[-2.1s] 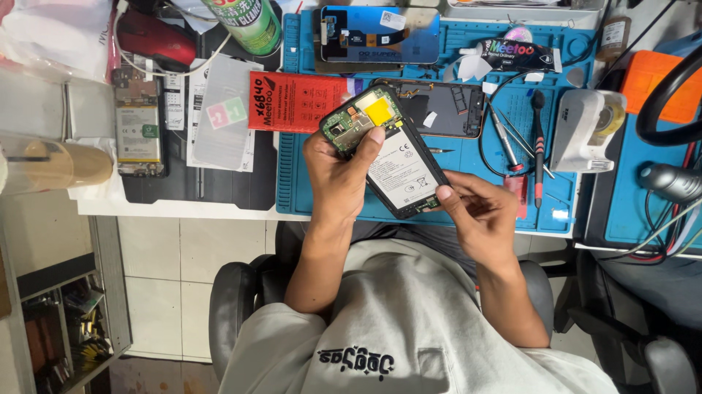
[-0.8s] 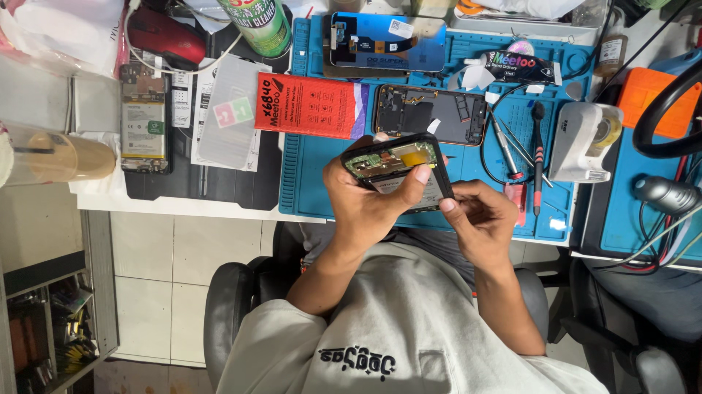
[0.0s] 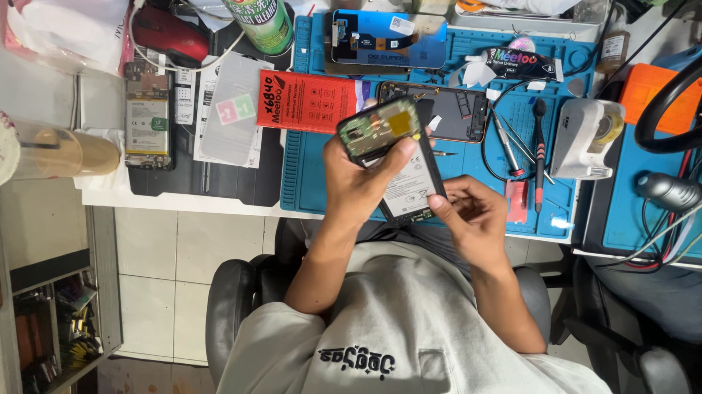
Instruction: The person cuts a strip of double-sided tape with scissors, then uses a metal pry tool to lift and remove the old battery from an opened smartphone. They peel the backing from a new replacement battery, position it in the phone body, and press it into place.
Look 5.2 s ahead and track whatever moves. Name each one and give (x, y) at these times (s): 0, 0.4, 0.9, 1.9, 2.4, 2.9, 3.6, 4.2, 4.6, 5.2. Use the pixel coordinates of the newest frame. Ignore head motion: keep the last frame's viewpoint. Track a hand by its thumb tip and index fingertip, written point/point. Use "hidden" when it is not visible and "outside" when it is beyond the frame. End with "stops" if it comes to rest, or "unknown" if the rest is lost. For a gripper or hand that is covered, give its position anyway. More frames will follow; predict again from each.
black opened smartphone with new screen: (395, 159) (409, 159) (418, 136) (421, 141) (433, 144) (435, 143) (436, 142) (444, 162) (453, 186) (428, 225)
left hand: (402, 151)/(403, 126) (397, 200)/(425, 112) (440, 187)/(407, 105) (443, 198)/(408, 106) (454, 193)/(415, 106) (458, 189)/(417, 104) (461, 189)/(421, 108) (483, 199)/(425, 130) (486, 240)/(432, 145) (468, 262)/(473, 228)
right hand: (435, 198)/(434, 191) (445, 185)/(431, 175) (444, 177)/(430, 147) (448, 194)/(438, 159) (458, 186)/(448, 157) (461, 183)/(451, 155) (464, 181)/(452, 157) (483, 194)/(459, 171) (495, 228)/(469, 212) (473, 249)/(450, 217)

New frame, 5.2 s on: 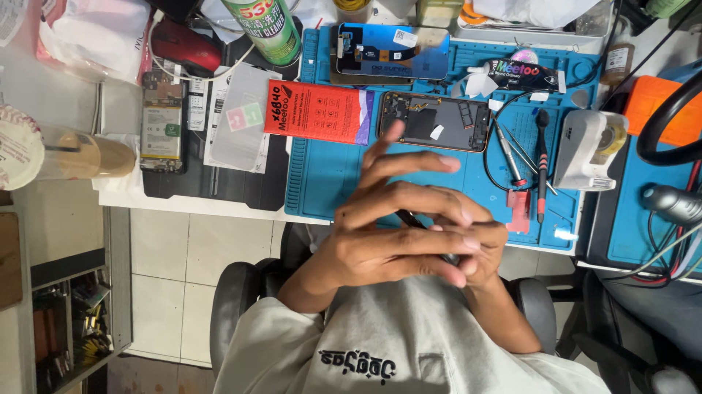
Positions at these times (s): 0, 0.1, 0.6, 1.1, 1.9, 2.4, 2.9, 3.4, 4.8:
black opened smartphone with new screen: (428, 232) (429, 236) (436, 247) (436, 253) (423, 202) (422, 207) (425, 207) (424, 208) (461, 215)
left hand: (465, 270)/(468, 236) (461, 274)/(474, 246) (463, 287)/(478, 277) (469, 298)/(478, 280) (451, 166)/(441, 155) (445, 168)/(443, 161) (451, 203)/(449, 182) (453, 212)/(452, 187) (427, 205)/(421, 194)
right hand: (474, 258)/(452, 225) (470, 262)/(453, 229) (477, 265)/(452, 250) (471, 257)/(455, 244) (467, 215)/(451, 205) (461, 223)/(454, 204) (455, 230)/(456, 210) (453, 231)/(453, 212) (497, 216)/(474, 214)

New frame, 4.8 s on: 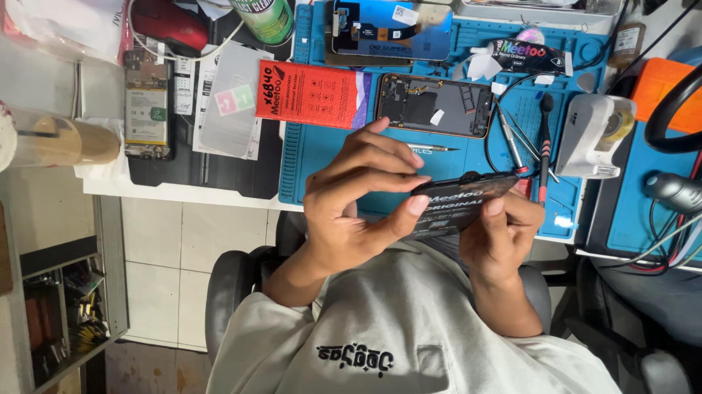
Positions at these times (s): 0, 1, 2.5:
black opened smartphone with new screen: (461, 204) (447, 194) (415, 212)
left hand: (427, 195)/(420, 183) (422, 168)/(417, 143) (449, 179)/(443, 166)
right hand: (497, 205)/(473, 202) (492, 180)/(462, 183) (443, 201)/(440, 200)

